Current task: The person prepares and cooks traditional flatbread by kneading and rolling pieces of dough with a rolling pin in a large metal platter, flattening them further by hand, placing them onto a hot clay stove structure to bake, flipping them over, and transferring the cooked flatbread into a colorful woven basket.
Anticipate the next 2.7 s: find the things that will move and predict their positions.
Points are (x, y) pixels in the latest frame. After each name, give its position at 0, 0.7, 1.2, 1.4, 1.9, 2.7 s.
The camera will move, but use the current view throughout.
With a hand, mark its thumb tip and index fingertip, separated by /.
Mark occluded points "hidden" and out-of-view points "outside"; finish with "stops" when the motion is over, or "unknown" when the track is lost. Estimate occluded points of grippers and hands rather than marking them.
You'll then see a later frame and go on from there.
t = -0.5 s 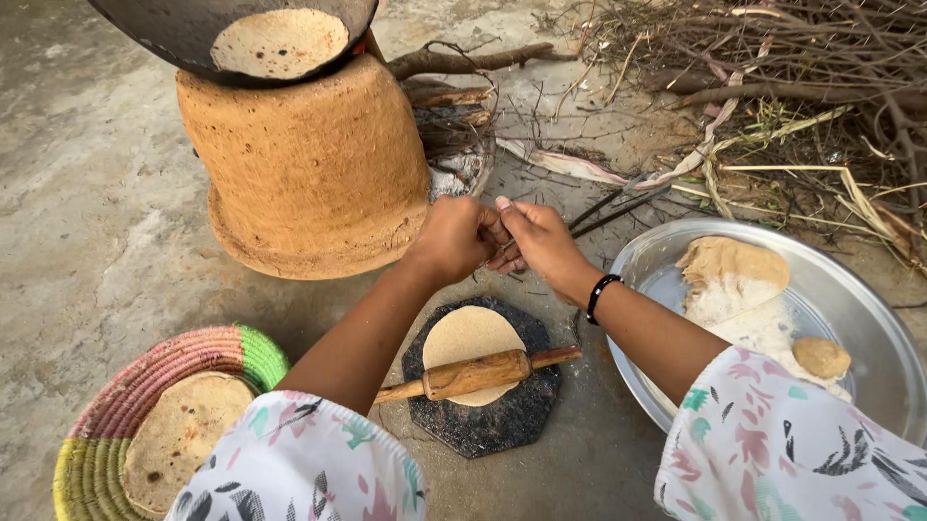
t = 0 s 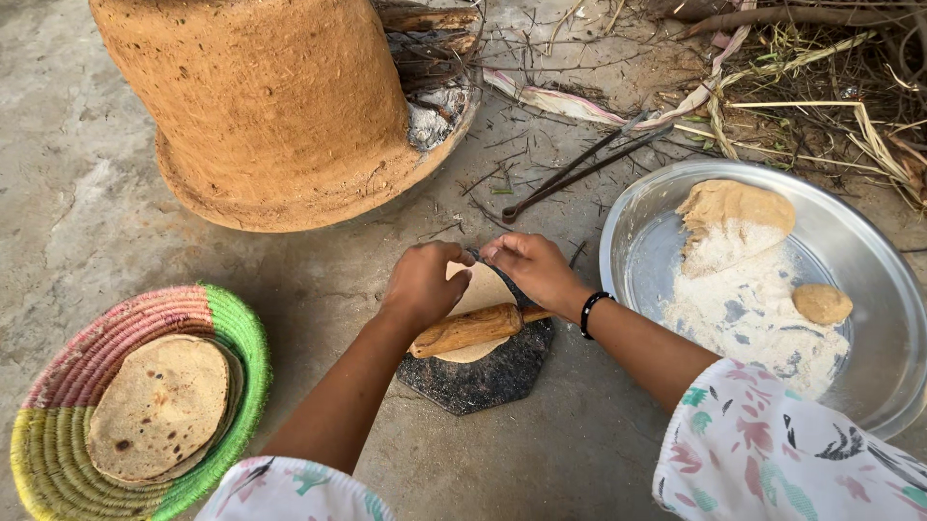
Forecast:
wooden rolling pin: (466, 330) (454, 328) (449, 334) (445, 335) (439, 346) (441, 354)
left hand: (465, 276)/(470, 263) (461, 304)/(435, 294) (458, 326)/(429, 331) (459, 325)/(425, 332) (446, 331)/(416, 344) (451, 337)/(423, 346)
right hand: (488, 251)/(485, 258) (491, 285)/(500, 264) (477, 281)/(490, 271) (481, 276)/(491, 271) (479, 268)/(488, 263) (468, 292)/(474, 279)

